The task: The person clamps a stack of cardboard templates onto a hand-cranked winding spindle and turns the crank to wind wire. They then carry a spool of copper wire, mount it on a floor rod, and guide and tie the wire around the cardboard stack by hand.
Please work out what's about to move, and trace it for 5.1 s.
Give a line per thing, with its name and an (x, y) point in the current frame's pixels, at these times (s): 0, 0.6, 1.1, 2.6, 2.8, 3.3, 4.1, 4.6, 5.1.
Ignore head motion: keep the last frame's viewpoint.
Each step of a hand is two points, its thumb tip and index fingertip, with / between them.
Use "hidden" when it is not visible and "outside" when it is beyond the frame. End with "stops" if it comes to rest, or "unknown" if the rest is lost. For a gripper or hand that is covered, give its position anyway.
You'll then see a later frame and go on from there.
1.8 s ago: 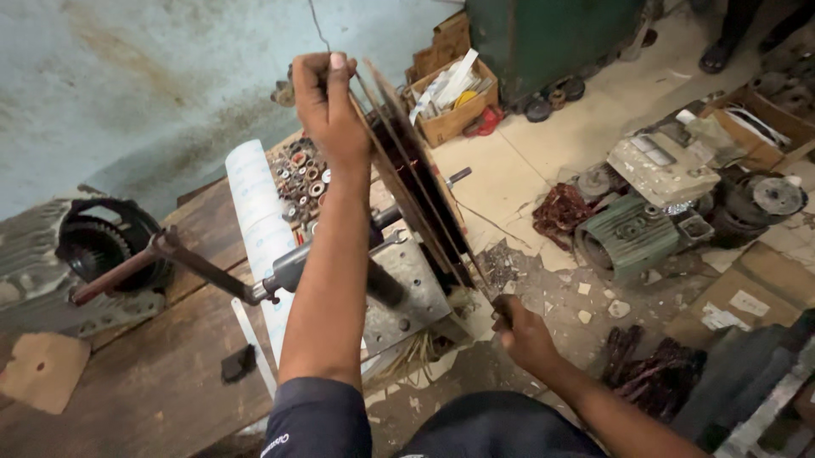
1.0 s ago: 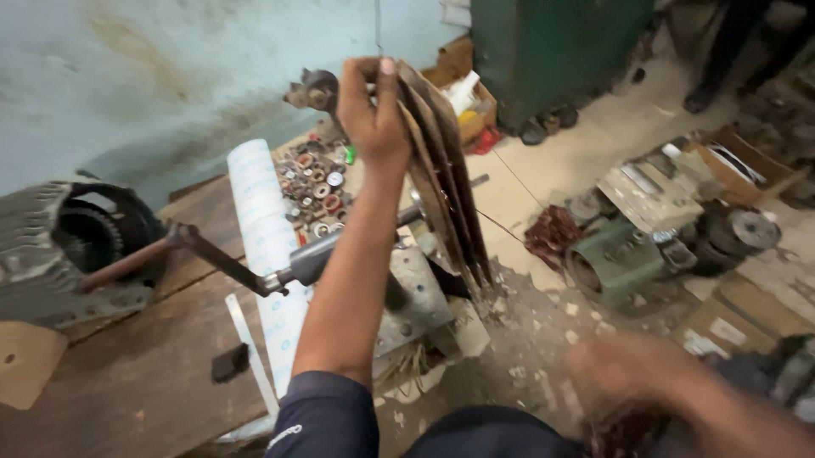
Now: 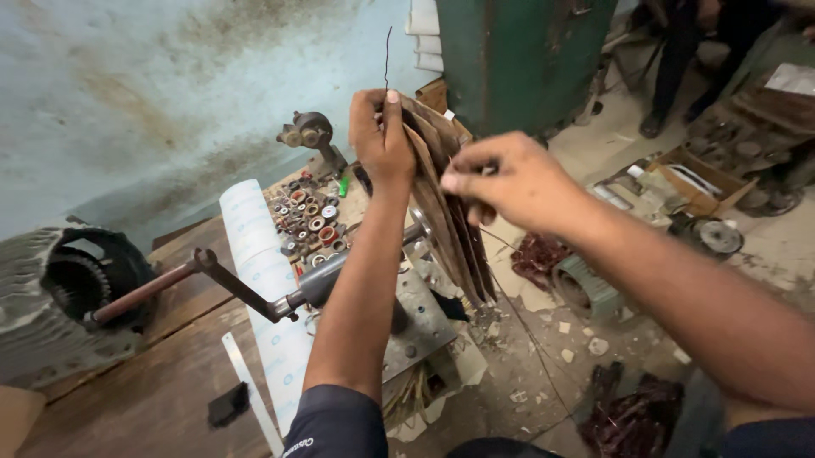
stack of brown cardboard templates: (448, 210) (446, 208) (446, 198) (455, 198) (455, 197) (450, 200) (455, 190) stops
thin copper wire: (387, 76) (389, 76) (405, 68) (494, 205) (405, 71) (418, 75) (384, 36) (397, 37) (402, 48)
left hand: (390, 94)/(390, 100) (387, 90)/(387, 96) (409, 108)/(412, 97) (439, 110)/(440, 120) (432, 109)/(437, 119) (411, 104)/(417, 103) (389, 58)/(392, 59) (395, 43)/(393, 41) (398, 82)/(399, 79)
right hand: (449, 179)/(449, 179) (404, 80)/(413, 73) (372, 11)/(381, 24) unknown

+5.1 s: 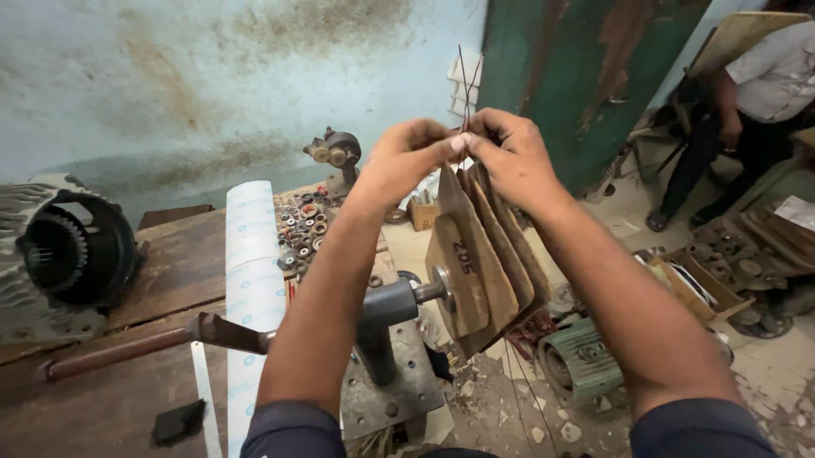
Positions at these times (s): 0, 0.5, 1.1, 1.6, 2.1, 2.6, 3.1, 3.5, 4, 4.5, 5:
thin copper wire: (467, 108) (460, 98) (468, 105) (474, 108) (484, 110) (479, 124) (479, 119) (483, 110) (478, 112) (465, 123) (467, 110)
left hand: (455, 139)/(456, 135) (453, 149)/(460, 148) (462, 150)/(461, 141) (466, 153)/(460, 149) (469, 154)/(467, 150) (471, 153)/(469, 152) (471, 153)/(469, 152) (469, 153)/(469, 153) (468, 153)/(468, 152) (468, 150)/(469, 145) (462, 154)/(465, 149)
right hand: (466, 136)/(471, 141) (460, 121)/(462, 122) (470, 118)/(473, 121) (473, 126)/(475, 128) (504, 130)/(500, 113) (486, 119)/(491, 114) (485, 120)/(494, 116) (487, 121)/(495, 106) (500, 132)/(505, 122) (488, 140)/(490, 122) (486, 140)/(473, 131)

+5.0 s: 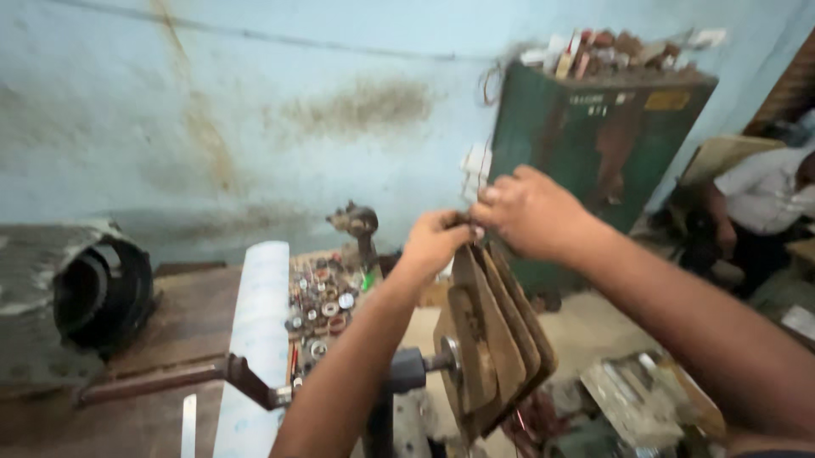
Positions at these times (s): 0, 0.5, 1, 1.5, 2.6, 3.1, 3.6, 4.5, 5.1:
thin copper wire: (481, 197) (473, 203) (476, 215) (493, 216) (479, 213) (464, 202) (475, 207) (466, 202) (478, 215)
right hand: (497, 224)/(487, 216) (502, 230)/(480, 219) (491, 219)/(490, 215) (522, 222)/(518, 221) (489, 227)/(480, 218) (477, 219)/(480, 214) (510, 210)/(506, 204) (514, 223)/(520, 209) (488, 220)/(498, 215)

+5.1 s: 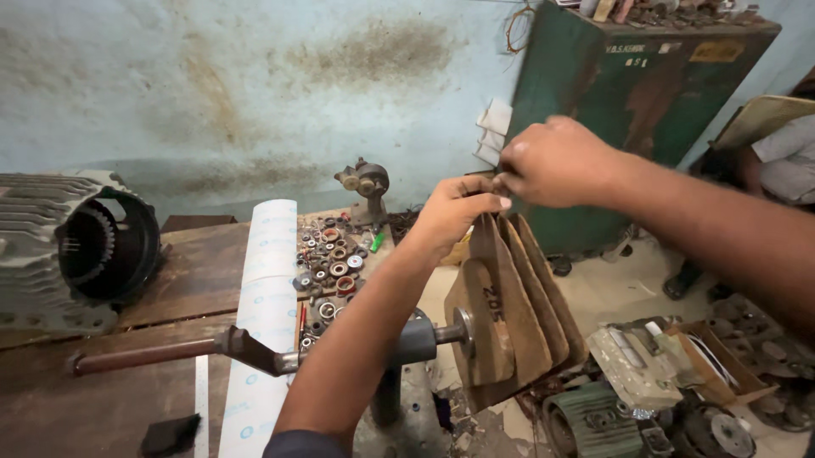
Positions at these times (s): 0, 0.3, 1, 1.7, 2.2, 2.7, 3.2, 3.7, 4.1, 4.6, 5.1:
thin copper wire: (499, 178) (512, 184) (536, 177) (516, 195) (522, 200) (513, 191) (503, 188) (518, 188) (486, 174) (500, 180) (505, 179)
right hand: (510, 185)/(521, 179) (526, 171)/(546, 159) (565, 164)/(558, 153) (540, 185)/(517, 180) (521, 192)/(512, 186) (524, 197)/(512, 182) (506, 188)/(526, 180) (538, 185)/(535, 172) (522, 196)/(507, 192) (520, 201)/(506, 190) (516, 188)/(517, 180)

